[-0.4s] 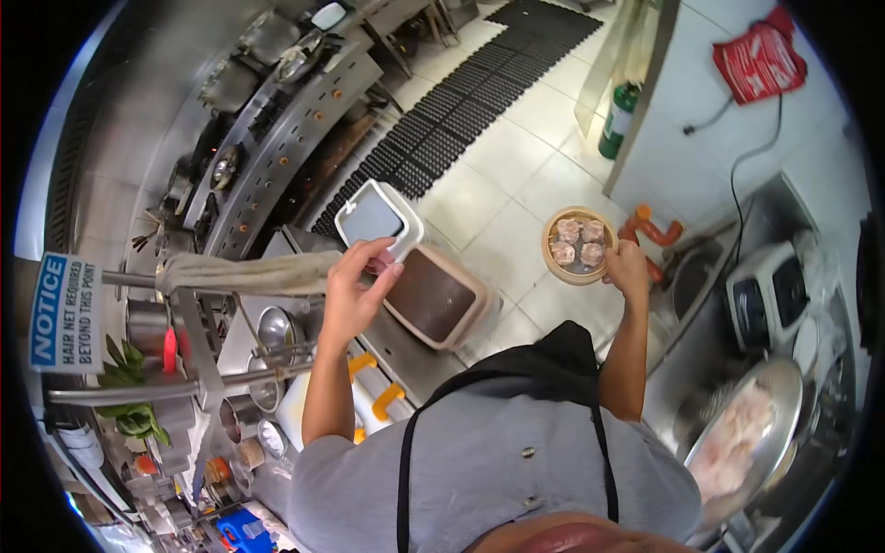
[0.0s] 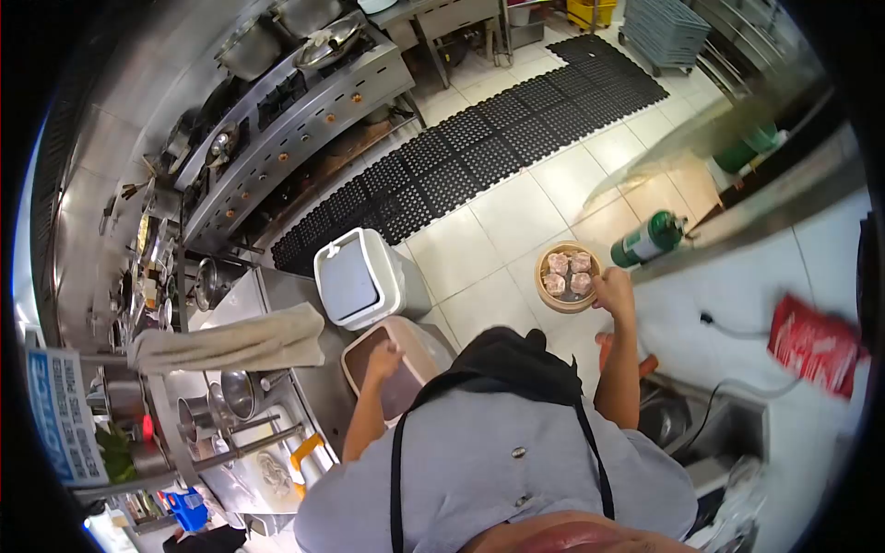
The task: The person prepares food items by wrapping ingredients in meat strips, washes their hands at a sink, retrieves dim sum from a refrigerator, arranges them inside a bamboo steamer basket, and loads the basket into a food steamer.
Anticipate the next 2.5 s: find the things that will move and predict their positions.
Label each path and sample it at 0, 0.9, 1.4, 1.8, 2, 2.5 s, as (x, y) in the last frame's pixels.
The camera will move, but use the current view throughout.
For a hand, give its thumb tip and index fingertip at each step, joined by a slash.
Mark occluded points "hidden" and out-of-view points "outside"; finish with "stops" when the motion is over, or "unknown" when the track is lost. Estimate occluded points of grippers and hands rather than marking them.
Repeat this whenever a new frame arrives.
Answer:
bamboo steamer basket with dim sum: (568, 276) (555, 50) outside outside outside outside
left hand: (401, 350)/(396, 347) (465, 45)/(461, 48) outside outside outside outside
right hand: (597, 276)/(601, 288) (572, 47)/(574, 53) outside outside outside outside

